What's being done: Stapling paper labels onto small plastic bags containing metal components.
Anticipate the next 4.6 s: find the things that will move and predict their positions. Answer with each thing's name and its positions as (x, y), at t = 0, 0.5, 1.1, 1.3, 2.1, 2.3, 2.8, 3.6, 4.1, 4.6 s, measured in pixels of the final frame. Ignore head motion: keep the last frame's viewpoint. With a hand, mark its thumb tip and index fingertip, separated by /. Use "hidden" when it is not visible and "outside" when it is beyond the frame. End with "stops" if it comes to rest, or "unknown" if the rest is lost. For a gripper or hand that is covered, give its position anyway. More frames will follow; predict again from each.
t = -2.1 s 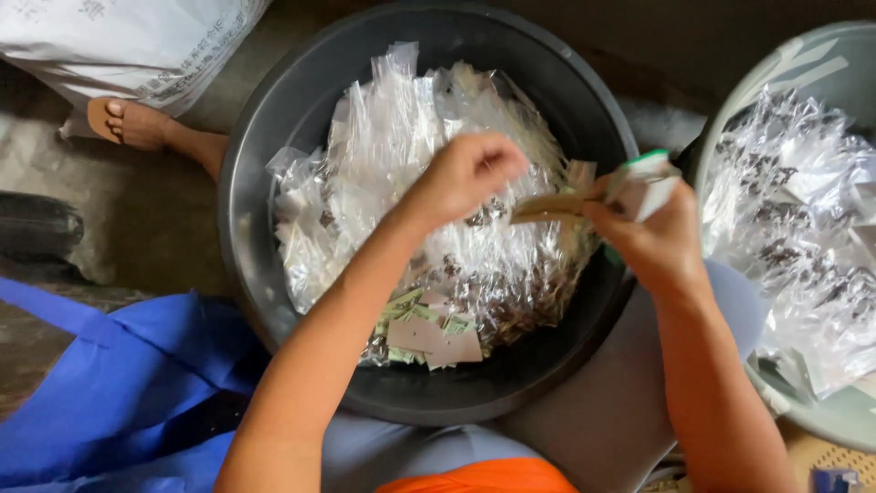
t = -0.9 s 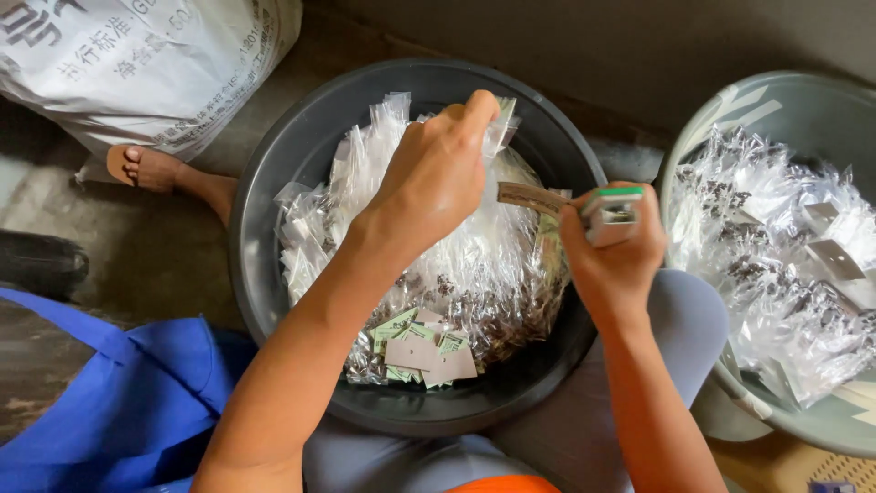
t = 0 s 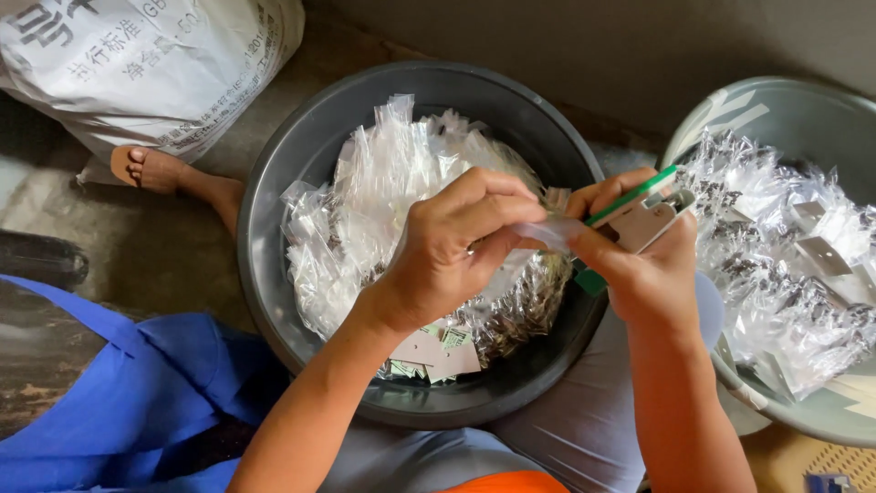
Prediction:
green and white stapler: (635, 219) (620, 220) (558, 215) (583, 221) (678, 203) (671, 208) (657, 204) (667, 207) (601, 199) (663, 202)
printed paper label with clear bags: (550, 233) (540, 230) (521, 256) (524, 251) (623, 177) (612, 185) (593, 188) (580, 193) (547, 183) (572, 211)
left hand: (527, 230)/(544, 219) (530, 255)/(537, 228) (533, 266)/(521, 256) (541, 255)/(522, 248) (476, 202)/(455, 225) (461, 210)/(462, 225) (461, 178)/(437, 160) (485, 160)/(475, 163) (518, 181)/(499, 178) (543, 222)/(556, 194)
right hand: (573, 235)/(603, 204) (563, 227)/(594, 209) (543, 184)/(549, 218) (587, 185)/(588, 206) (654, 197)/(679, 190) (643, 199)/(662, 190) (625, 199)/(635, 189) (618, 206)/(631, 193) (573, 198)/(596, 193) (594, 215)/(624, 194)

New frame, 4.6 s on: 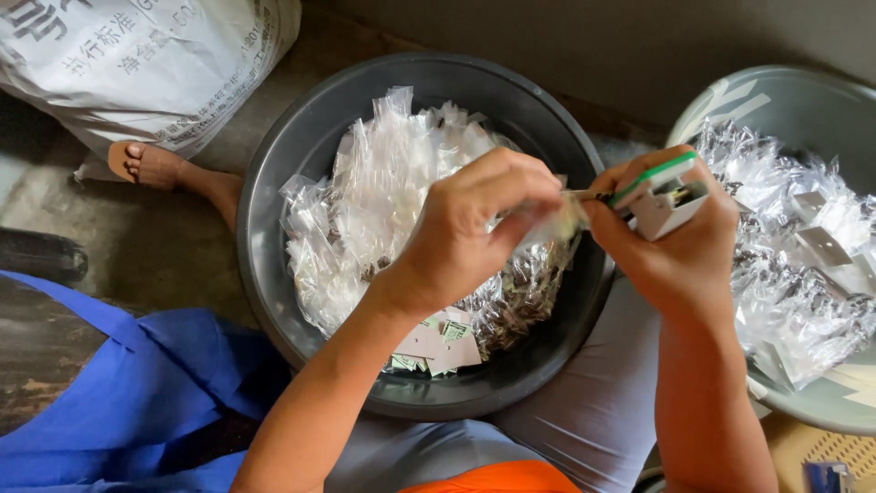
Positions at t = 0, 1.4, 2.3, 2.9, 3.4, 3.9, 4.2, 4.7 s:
green and white stapler: (661, 196) (616, 223) (689, 232) (614, 208) (647, 217) (654, 198) (588, 177) (566, 175)
printed paper label with clear bags: (569, 205) (567, 218) (609, 223) (541, 198) (581, 226) (541, 214) (523, 225) (522, 223)
left hand: (539, 217)/(553, 188) (542, 212)/(533, 193) (465, 204)/(469, 195) (544, 282)/(553, 257) (570, 225)/(594, 213) (540, 220)/(549, 206) (544, 227)/(544, 207) (531, 238)/(519, 224)
right hand: (592, 210)/(622, 188) (566, 237)/(585, 217) (645, 236)/(661, 227) (564, 210)/(588, 201) (583, 228)/(620, 199) (612, 171)/(635, 181) (584, 133)/(580, 175) (543, 142)/(555, 179)

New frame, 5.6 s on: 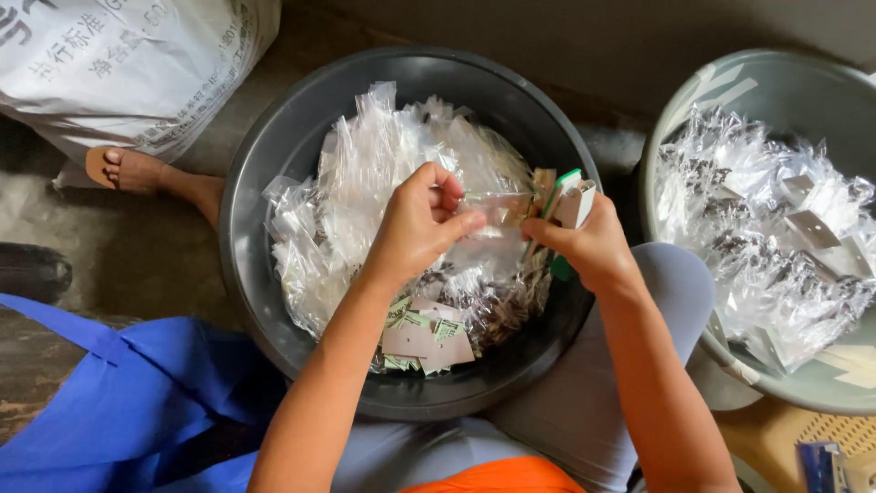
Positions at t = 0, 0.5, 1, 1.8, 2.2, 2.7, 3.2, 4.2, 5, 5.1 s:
green and white stapler: (568, 208) (537, 223) (554, 215) (685, 172) (729, 219) (757, 249) (719, 238) (593, 200) (578, 199) (581, 197)
printed paper label with clear bags: (495, 212) (499, 218) (485, 215) (599, 211) hidden hidden hidden hidden hidden hidden
blank cardboard label: hidden hidden hidden hidden hidden hidden hidden (468, 260) (514, 207) (515, 207)
left hand: (479, 214)/(458, 189) (482, 218)/(475, 205) (429, 158)/(423, 104) (543, 312)/(536, 292) (451, 297)/(459, 281) (400, 307)/(406, 286) (412, 335)/(413, 294) (441, 245)/(441, 245) (478, 203)/(483, 214) (485, 213)/(486, 217)
right hand: (523, 224)/(541, 205) (517, 215)/(530, 208) (517, 228)/(534, 219) (644, 199)/(659, 177) outside (754, 258)/(773, 257) unknown

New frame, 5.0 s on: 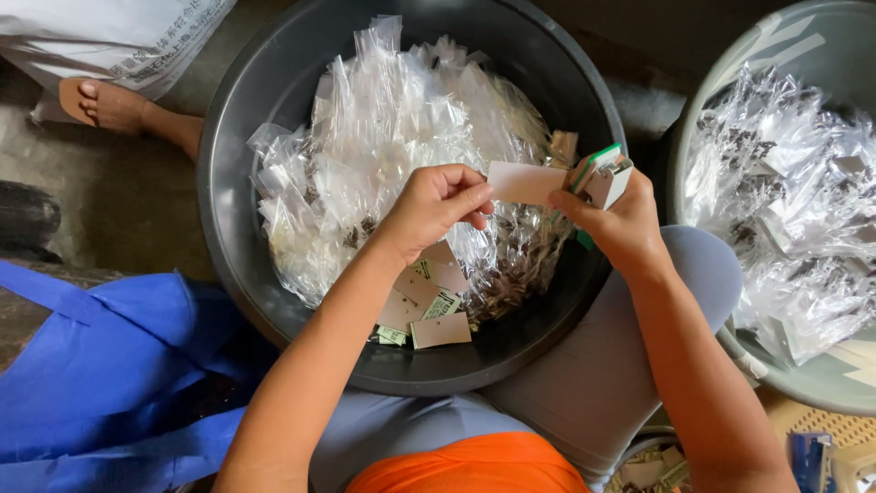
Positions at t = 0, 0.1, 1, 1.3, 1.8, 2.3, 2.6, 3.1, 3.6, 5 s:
green and white stapler: (600, 181) (604, 179) (832, 380) (765, 459) (670, 227) (705, 132) (739, 130) (630, 144) (664, 187) (636, 169)
blank cardboard label: (527, 183) (529, 184) (792, 342) (665, 427) hidden hidden hidden hidden hidden hidden
green printed paper label: hidden hidden hidden (370, 201) (538, 217) (624, 116) (663, 103) (572, 137) (554, 183) (564, 156)
small clear bag of metal parts: hidden hidden hidden hidden hidden (492, 134) (523, 108) (547, 97) (540, 217) (534, 186)
left hand: (489, 180)/(493, 191) (495, 190)/(496, 195) (299, 264)/(283, 227) (362, 223)/(361, 205) (518, 207)/(527, 197) (490, 107)/(474, 135) (516, 113)/(504, 116) (537, 150)/(532, 138) (548, 213)/(556, 196) (437, 51)/(419, 54)
right hand: (561, 195)/(577, 186) (563, 195)/(578, 186) (798, 368)/(818, 363) (752, 439)/(767, 445) (629, 252)/(651, 205) (661, 135)/(688, 109) (700, 125)/(742, 111) (576, 152)/(597, 138) (568, 178)/(610, 173) (595, 176)/(615, 155)

